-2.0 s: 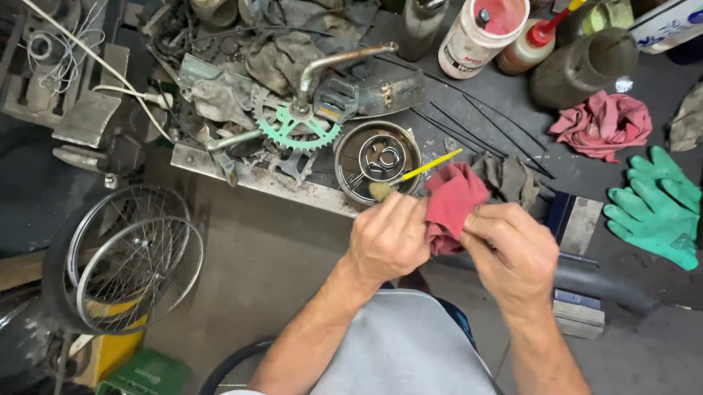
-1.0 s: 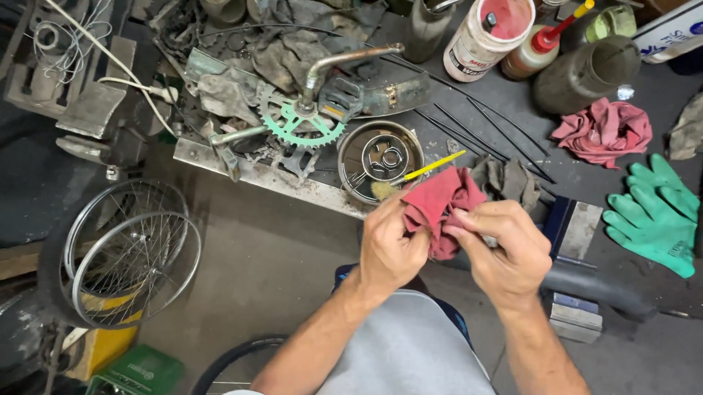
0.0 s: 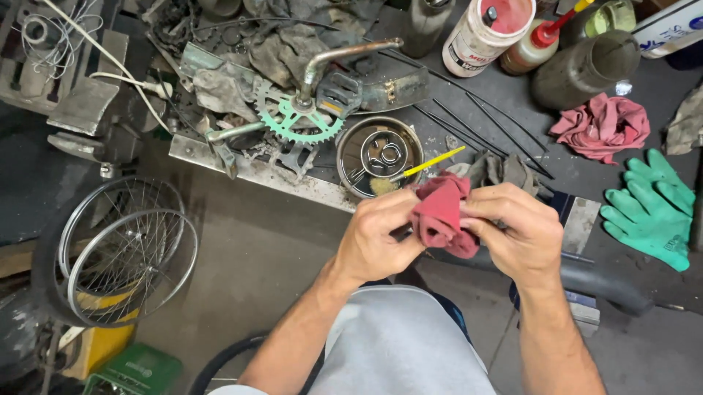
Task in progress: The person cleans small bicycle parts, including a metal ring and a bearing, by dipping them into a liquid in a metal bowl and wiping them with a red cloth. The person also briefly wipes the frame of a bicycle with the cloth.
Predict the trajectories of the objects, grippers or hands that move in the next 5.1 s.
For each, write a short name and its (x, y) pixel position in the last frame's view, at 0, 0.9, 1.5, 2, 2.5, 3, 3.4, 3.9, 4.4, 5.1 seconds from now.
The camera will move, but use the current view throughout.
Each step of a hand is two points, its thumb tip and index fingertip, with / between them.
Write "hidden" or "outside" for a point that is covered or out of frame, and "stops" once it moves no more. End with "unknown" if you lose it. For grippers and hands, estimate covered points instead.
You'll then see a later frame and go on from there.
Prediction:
red wiping cloth: (443, 215) (442, 211) (433, 200) (431, 196) (430, 201) (427, 192) (434, 194) (437, 183) (436, 180) (429, 176)
small thick black ring: hidden hidden hidden (442, 212) (439, 209) (437, 206) (442, 212) (446, 196) (446, 194) (438, 191)
left hand: (443, 222)/(428, 234) (448, 229)/(441, 226) (438, 205)/(439, 207) (430, 200)/(428, 212) (422, 201)/(418, 207) (429, 192)/(412, 204) (433, 211)/(428, 218) (434, 195)/(428, 209) (435, 194)/(428, 206) (428, 181)/(422, 187)
right hand: (457, 211)/(460, 209) (464, 221)/(465, 205) (452, 216)/(461, 207) (445, 217)/(450, 210) (442, 212)/(449, 204) (440, 209)/(446, 201) (448, 222)/(455, 213) (451, 205)/(459, 199) (448, 202)/(459, 196) (439, 198)/(446, 193)

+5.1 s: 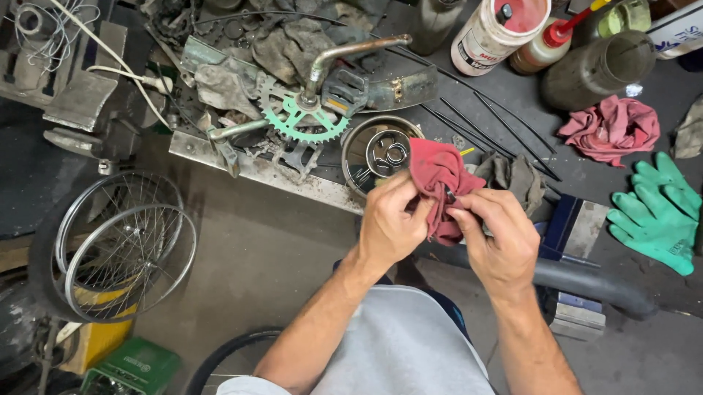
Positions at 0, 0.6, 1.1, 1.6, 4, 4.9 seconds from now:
red wiping cloth: (442, 181) (442, 187) (453, 187) (451, 197) (352, 286) (292, 197)
small thick black ring: (450, 196) (447, 198) (474, 199) (471, 199) hidden hidden
left hand: (441, 187)/(434, 193) (437, 196)/(435, 214) (459, 205)/(452, 209) (460, 218)/(456, 223) (351, 300)/(349, 298) (296, 221)/(293, 223)
right hand: (452, 204)/(459, 199) (461, 210)/(470, 204) (475, 204)/(482, 203) (483, 194)/(476, 202) unknown

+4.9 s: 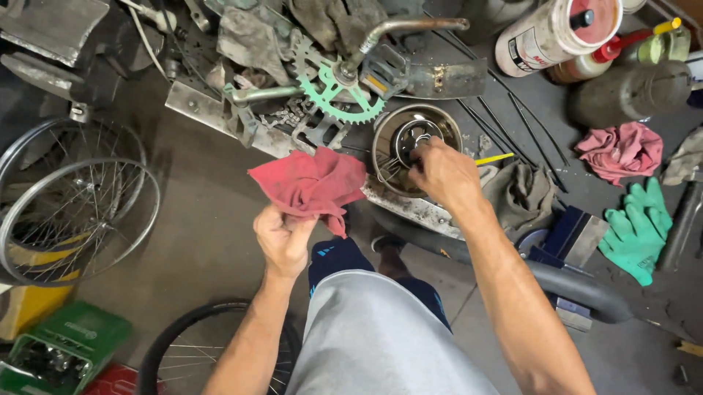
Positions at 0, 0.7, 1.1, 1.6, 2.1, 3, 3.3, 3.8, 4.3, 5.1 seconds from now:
red wiping cloth: (311, 184) (317, 176) (320, 175) (326, 171) (333, 179) (331, 187) (325, 189) (315, 192) (325, 189) (349, 190)
left hand: (314, 212)/(309, 214) (318, 204)/(313, 203) (323, 203)/(318, 203) (336, 192)/(334, 185) (346, 199)/(344, 191) (334, 196)/(337, 196) (332, 203)/(339, 207) (321, 209)/(325, 213) (325, 207)/(316, 210) (319, 221)/(322, 225)
right hand: (414, 171)/(413, 164) (408, 173)/(412, 170) (411, 169)/(415, 167) (434, 153)/(436, 150) (446, 163)/(446, 161) (382, 201)/(365, 201) (368, 198)/(360, 187) (340, 224)/(327, 215) (366, 202)/(355, 180) (345, 214)/(350, 203)

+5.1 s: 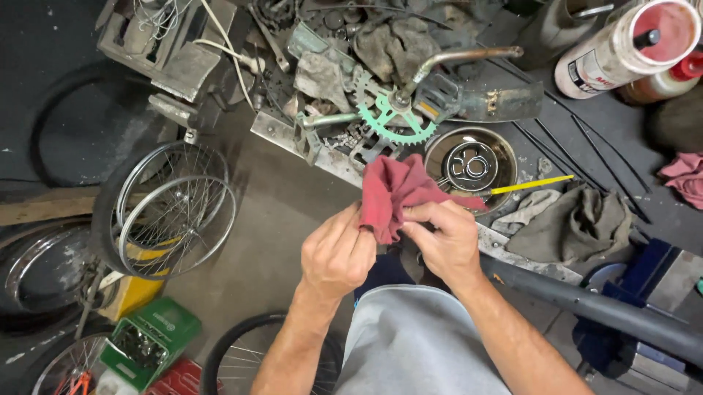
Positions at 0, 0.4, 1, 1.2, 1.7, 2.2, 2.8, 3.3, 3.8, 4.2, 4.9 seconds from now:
red wiping cloth: (398, 195) (390, 204) (336, 201) (329, 199) (341, 207) (338, 201) (326, 203) (318, 208) (338, 205) (327, 203) (352, 196)
left hand: (369, 219)/(372, 225) (376, 221)/(373, 228) (326, 222)/(323, 234) (311, 222)/(324, 231) (338, 217)/(336, 220) (322, 224)/(327, 236) (330, 217)/(331, 218) (323, 218)/(323, 226) (326, 219)/(329, 231) (328, 208)/(331, 221) (337, 204)/(338, 222)
right hand: (394, 219)/(399, 210) (403, 216)/(413, 219) (356, 221)/(359, 217) (351, 217)/(351, 213) (368, 211)/(370, 216) (354, 210)/(358, 210) (365, 204)/(367, 208) (352, 207)/(355, 214) (358, 205)/(355, 206) (368, 206)/(365, 208) (377, 201)/(372, 200)

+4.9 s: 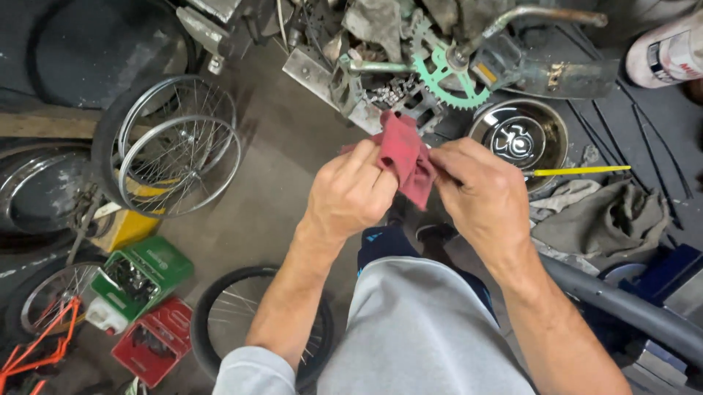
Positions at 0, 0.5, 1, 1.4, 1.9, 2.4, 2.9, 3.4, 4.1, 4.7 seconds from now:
red wiping cloth: (402, 157) (398, 153) (407, 155) (395, 161) (403, 164) (411, 164) (395, 165) (392, 163) (370, 159) (368, 156)
thin metal ring: hidden hidden hidden hidden hidden hidden hidden (416, 170) (488, 165) (558, 221)
left hand: (385, 163)/(381, 183) (377, 159)/(384, 172) (391, 164)/(387, 177) (394, 164)/(391, 172) (390, 170)/(394, 181) (396, 171)/(400, 183) (392, 165)/(398, 167) (408, 169)/(400, 177) (355, 164)/(362, 175) (341, 164)/(346, 169)
right hand: (428, 166)/(424, 164) (426, 165)/(420, 163) (432, 169)/(427, 166) (427, 175)/(425, 176) (432, 180)/(432, 181) (442, 183)/(440, 181) (426, 192)/(429, 185) (426, 174)/(425, 168) (510, 163)/(502, 166) (590, 228)/(580, 224)

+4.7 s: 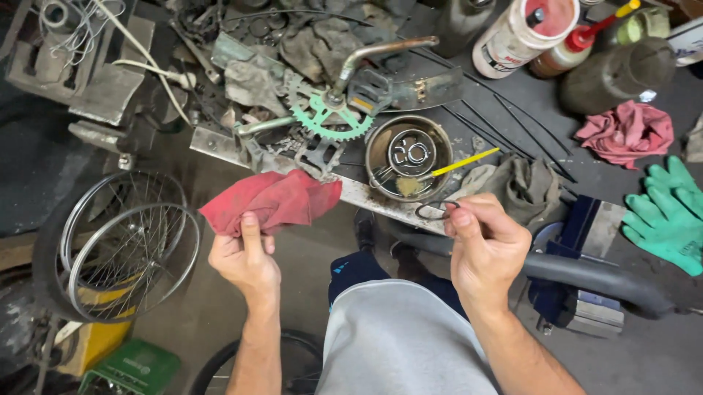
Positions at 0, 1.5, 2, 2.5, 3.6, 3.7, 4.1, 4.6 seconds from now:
red wiping cloth: (271, 201) (275, 198) hidden hidden outside outside outside outside
thin metal ring: (435, 211) (497, 273) (701, 363) outside outside hidden hidden hidden
left hand: (247, 216)/(254, 219) (252, 200)/(257, 209) unknown
right hand: (458, 209)/(453, 207) (500, 282)/(509, 291) outside outside outside outside outside outside

